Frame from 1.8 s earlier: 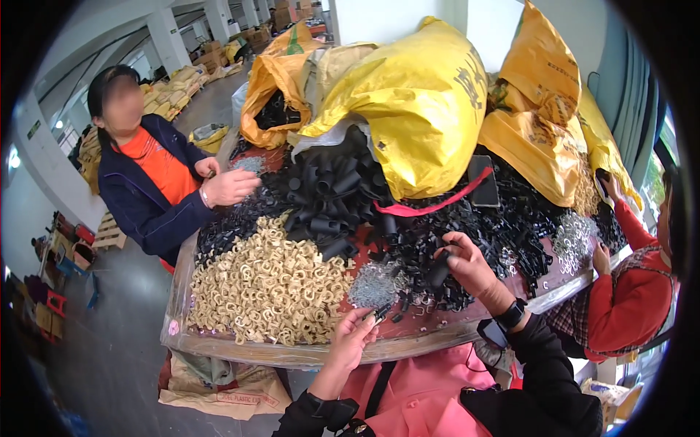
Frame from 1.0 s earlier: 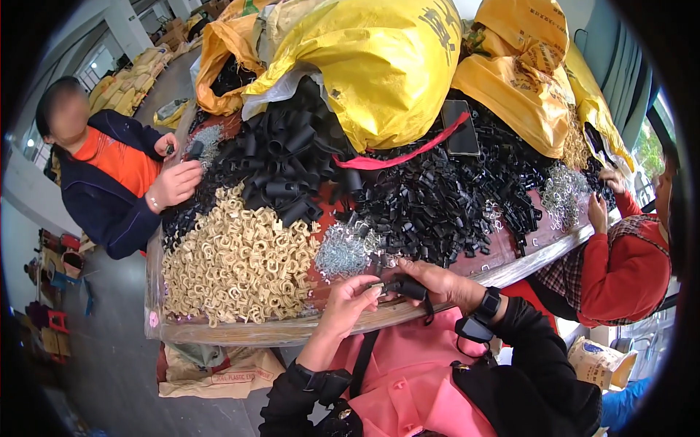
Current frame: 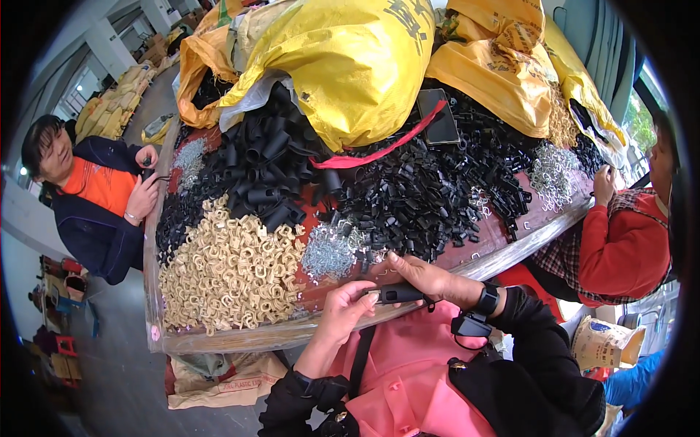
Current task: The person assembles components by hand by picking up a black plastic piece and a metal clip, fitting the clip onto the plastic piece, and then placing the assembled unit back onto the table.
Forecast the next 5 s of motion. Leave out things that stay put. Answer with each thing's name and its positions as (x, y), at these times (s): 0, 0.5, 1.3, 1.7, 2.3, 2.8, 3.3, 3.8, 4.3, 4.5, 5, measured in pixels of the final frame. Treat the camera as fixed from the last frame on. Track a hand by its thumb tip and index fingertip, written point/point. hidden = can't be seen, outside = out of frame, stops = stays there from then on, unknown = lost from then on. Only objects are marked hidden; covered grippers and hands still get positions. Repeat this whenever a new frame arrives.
black plastic tube: (402, 293) (392, 295) (408, 301) (417, 312) (475, 311) hidden hidden hidden hidden hidden hidden
black plastic stem piece: hidden hidden hidden hidden hidden hidden hidden hidden hidden (408, 193) (405, 220)
smartphone: (439, 117) (439, 117) (439, 117) (439, 117) (439, 117) (439, 117) (439, 117) (439, 117) (439, 117) (439, 117) (421, 137)
left hand: (374, 295)/(376, 284) (373, 286)/(374, 275) (369, 263)/(375, 252) (401, 261)/(406, 237) (403, 271)/(397, 250) (333, 209)/(325, 193) (369, 205)/(367, 190) (450, 171)/(450, 166) (440, 170)/(432, 170) (410, 167)/(414, 182) (399, 198)/(409, 209)
right hand: (391, 254)/(375, 276) (396, 258)/(377, 268) (408, 332)/(382, 286) (419, 338)/(396, 307) (480, 323)/(479, 312) (472, 294)/(463, 287) (462, 207)/(466, 199) (472, 206)/(472, 191) (463, 209)/(465, 195) (439, 206)/(440, 189) (426, 163)/(436, 142)

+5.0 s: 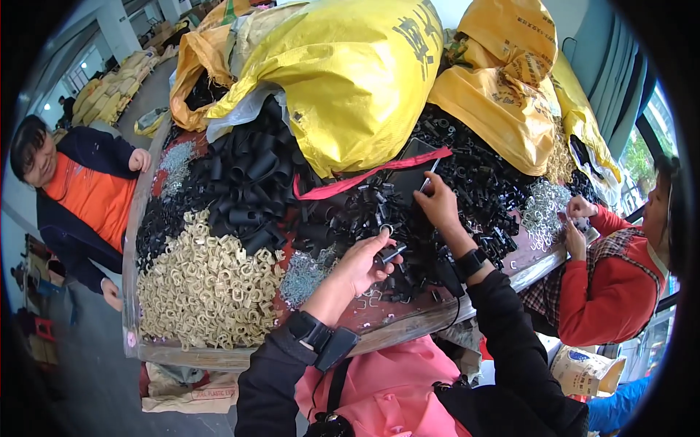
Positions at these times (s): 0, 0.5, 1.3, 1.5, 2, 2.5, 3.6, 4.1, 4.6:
black plastic stem piece: (389, 255) (351, 287) (303, 332) (298, 332) (303, 326) (305, 326) (338, 332) (336, 326) (346, 336)
smartphone: (416, 167) (416, 168) (420, 149) stops
left hand: (385, 231)/(394, 243) (346, 271)/(359, 274) (293, 328)/(304, 312) (287, 328)/(301, 312) (289, 327)/(303, 307) (293, 329)/(301, 308) (335, 339)/(346, 324) (327, 333)/(340, 322) (335, 337)/(348, 327)
right hand: (417, 194)/(430, 172) (418, 170)/(428, 153) (366, 298)/(363, 295) (345, 308)/(345, 307) (338, 305)/(340, 302) (336, 305)/(339, 301) (346, 341)/(351, 335) (348, 343)/(342, 332) (358, 355)/(342, 341)

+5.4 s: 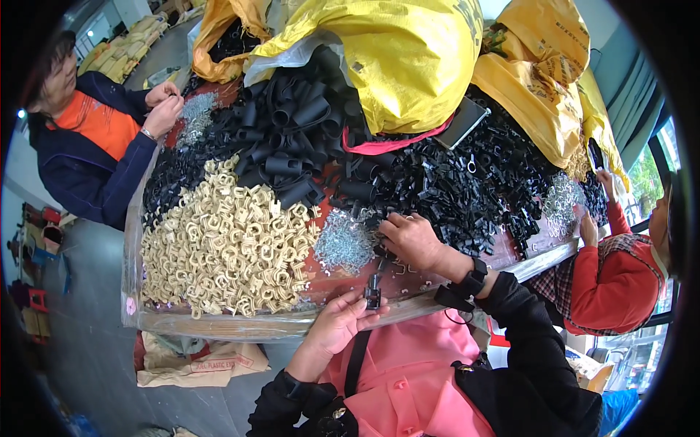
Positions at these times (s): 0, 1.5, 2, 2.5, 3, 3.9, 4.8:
black plastic stem piece: (373, 293) (383, 279) (388, 281) (389, 285) (278, 300) (345, 287) (322, 283)
beige plastic collar: hidden hidden hidden hidden hidden (367, 284) (323, 288)
left hand: (363, 300)/(376, 291) (371, 286)/(386, 276) (379, 294)/(390, 280) (383, 297)/(392, 288) (277, 310)/(285, 301) (338, 300)/(342, 287) (320, 291)/(324, 283)
right hand: (390, 240)/(386, 230) (403, 284)/(403, 280) (403, 291)/(408, 286) (401, 300)/(408, 292) (338, 311)/(328, 299) (371, 281)/(368, 281) (404, 282)/(404, 274)

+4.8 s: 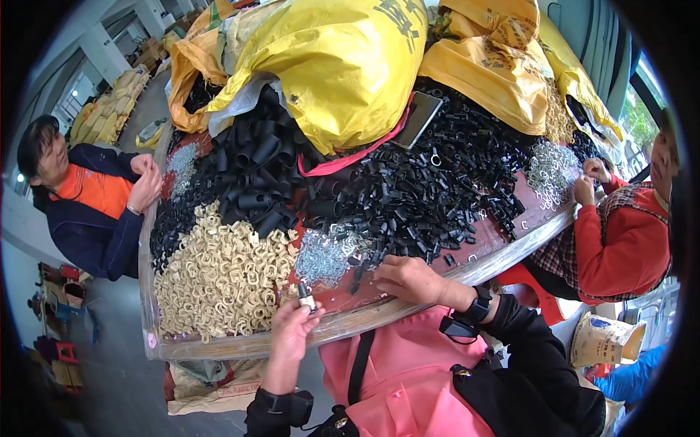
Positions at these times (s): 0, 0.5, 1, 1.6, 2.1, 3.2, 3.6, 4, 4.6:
black plastic stem piece: (306, 298) (322, 292) (371, 283) (388, 289) (381, 286) (392, 290) (369, 291) (325, 286) (349, 271)
black plastic tube: (320, 208) (320, 208) (320, 208) (320, 208) (320, 208) (320, 208) (320, 208) (324, 209) (437, 190)
beige plastic collar: (307, 303) (324, 296) (372, 289) (386, 289) (382, 293) hidden hidden (326, 293) (345, 276)
small black plastic clip: hidden (355, 287) (381, 291) (396, 289) hidden (395, 290) hidden hidden hidden
left hand: (305, 306)/(309, 298) (321, 303)/(321, 293) (368, 296)/(370, 286) (381, 293)/(387, 286) (374, 295)/(381, 286) (384, 294)/(393, 290) (363, 290)/(373, 288) (323, 293)/(328, 284) (342, 277)/(345, 266)
right hand: (382, 286)/(380, 279) (362, 283)/(356, 273) (388, 297)/(375, 282) (396, 301)/(392, 279) (394, 283)/(393, 277) (395, 307)/(393, 281) (375, 302)/(371, 279) (341, 220)/(336, 200) (444, 174)/(425, 175)

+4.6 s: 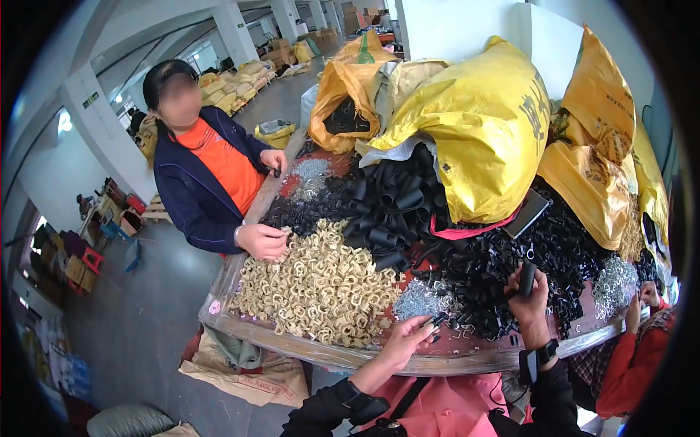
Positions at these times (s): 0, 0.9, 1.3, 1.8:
black plastic stem piece: (435, 322) (441, 341) (449, 349) (455, 348)
black plastic tube: (526, 279) (471, 340) (469, 352) (477, 353)
beige plastic collar: (431, 326) (435, 341) hidden hidden
left hand: (429, 325)/(433, 317) (437, 341)/(440, 335) (451, 350)/(454, 344) (457, 353)/(460, 345)
right hand: (534, 268)/(520, 264) (468, 335)/(467, 332) (464, 342)/(462, 337) (478, 339)/(469, 332)

